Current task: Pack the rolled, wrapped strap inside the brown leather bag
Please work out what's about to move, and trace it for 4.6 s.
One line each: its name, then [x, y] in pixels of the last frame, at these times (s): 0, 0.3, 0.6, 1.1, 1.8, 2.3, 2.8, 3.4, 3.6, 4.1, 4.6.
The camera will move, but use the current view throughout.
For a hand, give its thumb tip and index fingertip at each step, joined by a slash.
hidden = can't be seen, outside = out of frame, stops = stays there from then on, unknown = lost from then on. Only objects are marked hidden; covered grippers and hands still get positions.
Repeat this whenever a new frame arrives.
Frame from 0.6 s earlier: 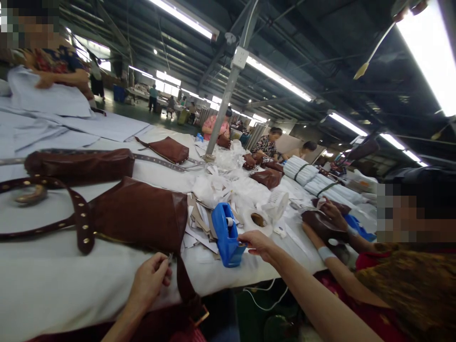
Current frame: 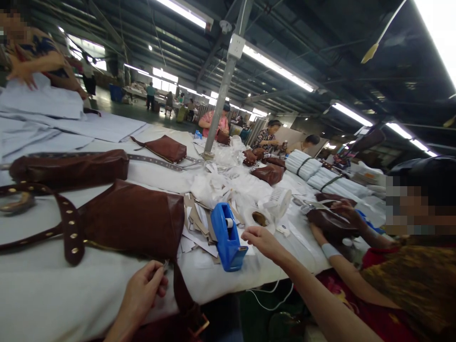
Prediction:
brown leather bag with studded strap: [132, 220] [135, 218] [145, 216] [148, 218] [144, 207] [146, 206] [146, 206] [147, 210] stops
black tape spool with white core: [229, 223] [229, 223] [229, 223] [228, 221] [229, 220] [226, 214] [242, 216] [216, 259] [212, 267] [215, 270] [207, 276]
small white tape ring: hidden hidden hidden hidden hidden hidden hidden hidden hidden [191, 265] [191, 283]
left hand: [168, 267]/[164, 273] [169, 266]/[163, 273] [172, 265]/[164, 273] [174, 263]/[165, 273] [178, 230]/[177, 235] [172, 237]/[176, 227] [172, 234]/[177, 226] [220, 268]/[216, 251] [212, 276]/[215, 257] [193, 263]/[193, 256] [209, 286]/[210, 270]
right hand: [243, 236]/[243, 243] [243, 245]/[237, 244] [250, 231]/[247, 238] [231, 227]/[224, 218] [231, 226]/[225, 216] [232, 224]/[222, 215] [240, 226]/[240, 212] [213, 270]/[214, 259] [207, 277]/[210, 266] [211, 284]/[214, 264] [205, 284]/[199, 269]

